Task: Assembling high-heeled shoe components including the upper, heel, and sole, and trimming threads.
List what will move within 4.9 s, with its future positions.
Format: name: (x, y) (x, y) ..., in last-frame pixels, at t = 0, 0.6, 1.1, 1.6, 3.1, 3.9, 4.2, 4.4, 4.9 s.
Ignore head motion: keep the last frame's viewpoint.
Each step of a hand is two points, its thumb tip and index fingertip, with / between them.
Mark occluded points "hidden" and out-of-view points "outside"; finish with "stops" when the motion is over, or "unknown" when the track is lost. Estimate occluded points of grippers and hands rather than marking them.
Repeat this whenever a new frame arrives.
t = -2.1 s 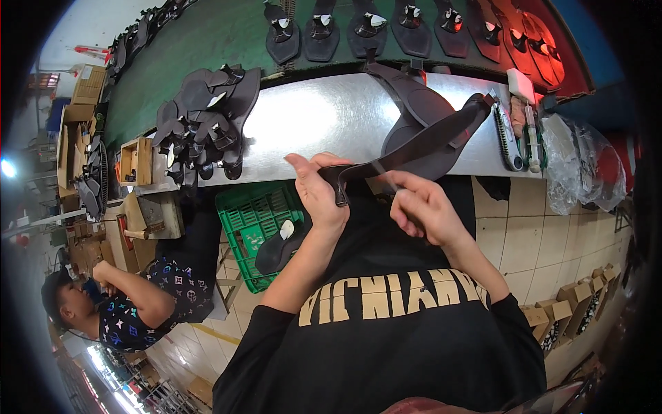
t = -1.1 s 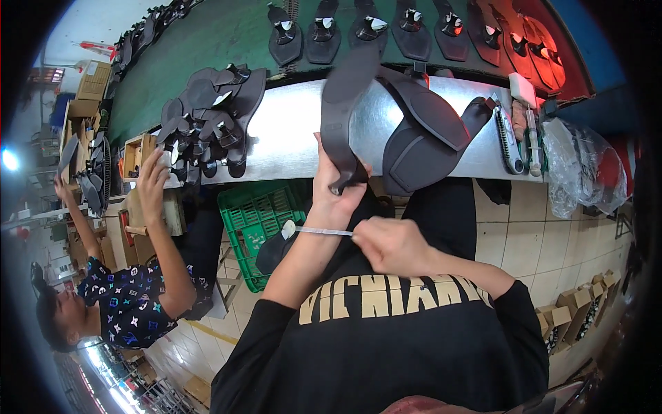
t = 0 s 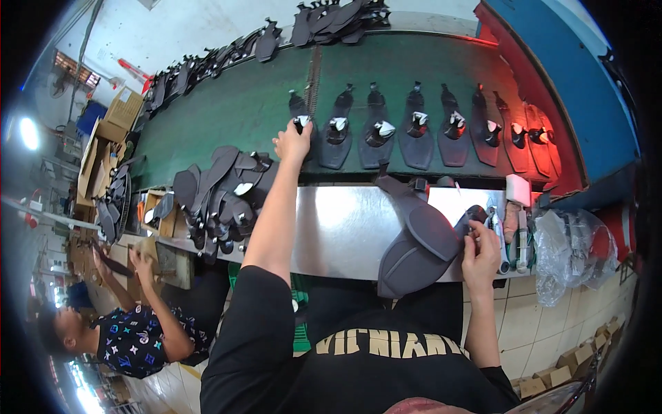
black high-heeled shoe sole: (300, 116) (397, 274) (391, 297) (388, 301) (398, 303) (391, 305) (389, 301) (387, 299) (399, 300)
wooden-handled metal file tool: (469, 223) (469, 248) stops
left hand: (310, 129)/(294, 121) (372, 272)/(381, 256) (353, 285)/(356, 261) (352, 291)/(356, 266) (356, 301)/(376, 284) (355, 295)/(368, 273) (356, 294)/(366, 270) (356, 288)/(365, 264) (365, 296)/(371, 290)
right hand: (472, 240)/(476, 223) (422, 261)/(414, 222) (395, 314)/(406, 286) (395, 315)/(399, 287) (394, 309)/(395, 288) (380, 322)/(381, 308) (377, 315)/(380, 307) (383, 314)/(385, 307) (386, 307)/(393, 289)

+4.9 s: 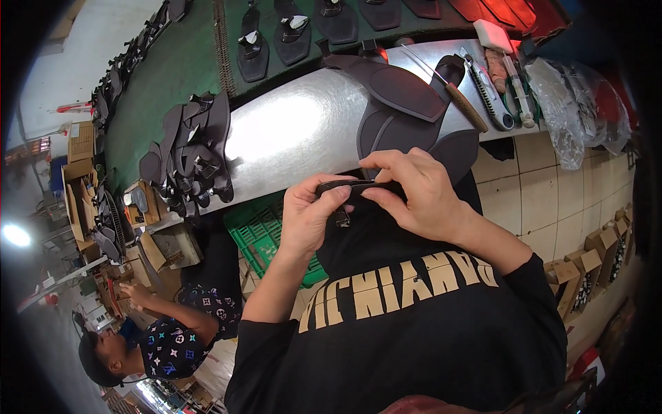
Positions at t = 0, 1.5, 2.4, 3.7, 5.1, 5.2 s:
black high-heeled shoe sole: (388, 180) (355, 102) (383, 136) (193, 116) hidden hidden
black high-heeled shoe sole: (251, 50) (251, 50) (251, 50) (251, 50) (369, 177) (369, 177)
wooden-handled metal file tool: (449, 88) (365, 161) (345, 189) (449, 67) (449, 84) (449, 84)
left hand: (346, 188)/(351, 180) (315, 143)/(331, 147) (243, 180)/(312, 169) (174, 112)/(162, 113) (325, 190)/(319, 158) (324, 190)/(317, 157)
right hand: (374, 193)/(370, 166) (376, 177)/(359, 148) (365, 197)/(357, 190) (464, 88)/(457, 69) (383, 205)/(373, 160) (386, 210)/(369, 166)

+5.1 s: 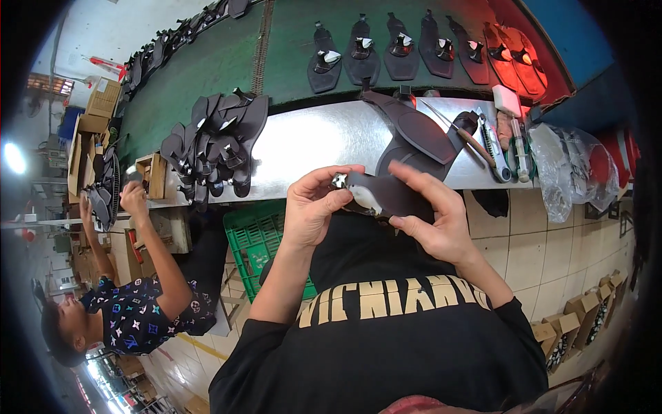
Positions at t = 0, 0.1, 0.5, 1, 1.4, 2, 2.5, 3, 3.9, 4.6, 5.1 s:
black high-heeled shoe sole: (385, 196) (384, 196) (384, 197) (384, 198) (386, 199) (390, 211) (389, 220) (383, 217) (382, 212) (393, 213) (358, 154)
wooden-handled metal file tool: (461, 134) (461, 134) (461, 134) (461, 134) (461, 134) (461, 134) (461, 134) (461, 134) (461, 134) (461, 134) (449, 123)
left hand: (349, 196)/(349, 169) (348, 196)/(348, 167) (349, 198)/(348, 169) (350, 200)/(350, 170) (352, 200)/(351, 170) (351, 214)/(355, 183) (352, 219)/(367, 191) (352, 212)/(362, 184) (347, 190)/(352, 161) (370, 208)/(367, 204) (308, 187)/(314, 175)
right hand: (396, 216)/(396, 176) (397, 222)/(392, 181) (397, 219)/(394, 181) (399, 222)/(393, 184) (400, 218)/(392, 184) (400, 221)/(388, 187) (393, 227)/(384, 193) (388, 225)/(381, 213) (386, 223)/(383, 208) (387, 214)/(394, 202) (451, 135)/(453, 118)

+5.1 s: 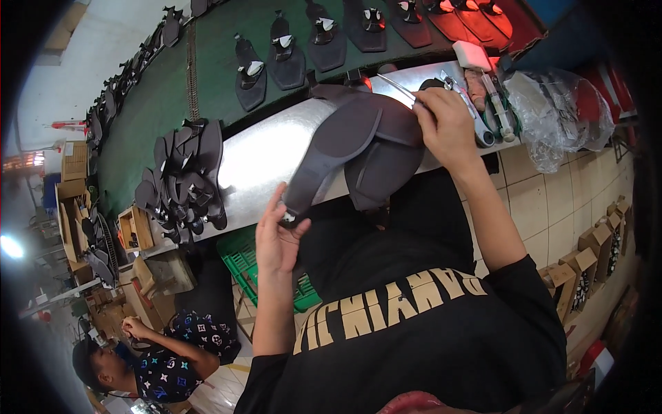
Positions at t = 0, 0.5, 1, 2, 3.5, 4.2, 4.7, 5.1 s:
black high-heeled shoe sole: (326, 153) (346, 142) (358, 151) (317, 110) (181, 145) hidden hidden hidden
black high-heeled shoe sole: (249, 78) (249, 78) (249, 78) (249, 78) (216, 71) (344, 184) (346, 199) (346, 201)
wooden-handled metal file tool: (414, 98) (366, 182) (360, 195) (344, 205) (412, 108) (425, 113) stops
left hand: (280, 206)/(284, 190) (307, 182)/(321, 181) (297, 185)/(329, 190) (270, 174)/(306, 172) (223, 75)/(213, 70) (311, 197)/(306, 171) (307, 208)/(300, 181) (310, 210)/(299, 184)
right hand: (419, 111)/(417, 92) (388, 197)/(370, 167) (372, 205)/(355, 193) (362, 210)/(361, 216) (426, 117)/(426, 109) (368, 209)/(393, 169) (366, 222)/(351, 182) (365, 222)/(349, 185)

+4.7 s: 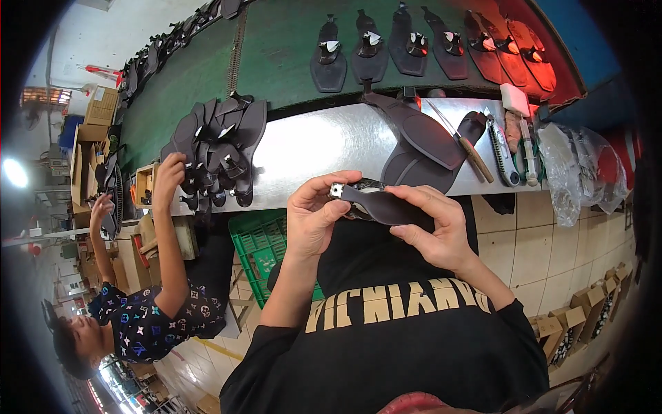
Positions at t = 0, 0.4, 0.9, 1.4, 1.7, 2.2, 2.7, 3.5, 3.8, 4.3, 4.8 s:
black high-heeled shoe sole: (385, 205) (385, 207) (388, 213) (397, 223) (397, 216) (394, 218) (389, 211) (387, 211) (393, 212) (374, 166) (379, 119)
wooden-handled metal file tool: (462, 143) (462, 143) (462, 143) (462, 143) (462, 143) (462, 143) (462, 143) (462, 143) (462, 143) (455, 128) (401, 181)
left hand: (345, 205)/(342, 178) (346, 208)/(341, 181) (352, 218)/(354, 191) (351, 232)/(366, 210) (353, 218)/(367, 190) (355, 213)/(361, 188) (355, 204)/(362, 178) (368, 211)/(377, 206) (381, 218)/(384, 210) (335, 189)/(340, 175) (343, 162)/(356, 164)
right hand: (397, 230)/(393, 191) (395, 230)/(389, 193) (399, 228)/(387, 197) (396, 234)/(386, 206) (394, 226)/(386, 202) (389, 240)/(380, 221) (383, 233)/(385, 220) (387, 219)/(391, 200) (401, 215)/(404, 215) (458, 136)/(456, 117) (417, 192)/(411, 152)

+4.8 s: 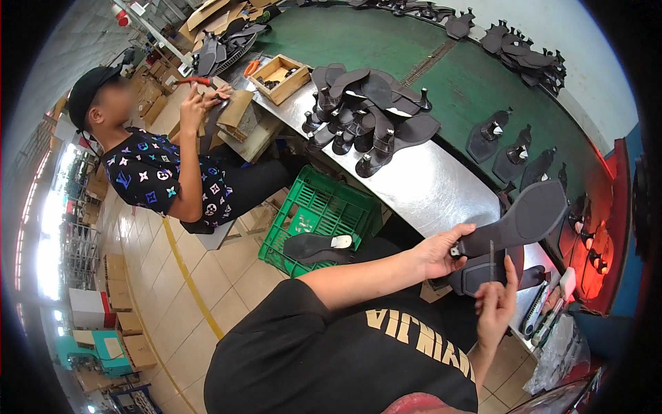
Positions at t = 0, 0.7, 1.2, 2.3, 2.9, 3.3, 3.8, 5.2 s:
black high-heeled shoe sole: (512, 223) (505, 241) (503, 242) (428, 89) (414, 114) hidden hidden hidden
black high-heeled shoe sole: (488, 136) (488, 136) (488, 136) (488, 136) (488, 136) (487, 126) (495, 259) (475, 275)
wooden-handled metal file tool: (492, 271) (486, 270) (497, 269) (457, 280) (535, 272) (532, 267) (544, 280) (544, 280)
left hand: (471, 225)/(471, 233) (473, 216)/(479, 234) (457, 203)/(473, 234) (370, 96)/(406, 108) (410, 111)/(407, 102) (483, 132)/(480, 118) (482, 250)/(494, 241) (458, 258)/(472, 240)
right hand: (490, 286)/(508, 260) (483, 279)/(484, 256) (492, 282)/(482, 268) (464, 272)/(461, 278) (528, 285)/(536, 274) (526, 284)/(532, 279) (525, 266)/(533, 239) (472, 295)/(489, 271)

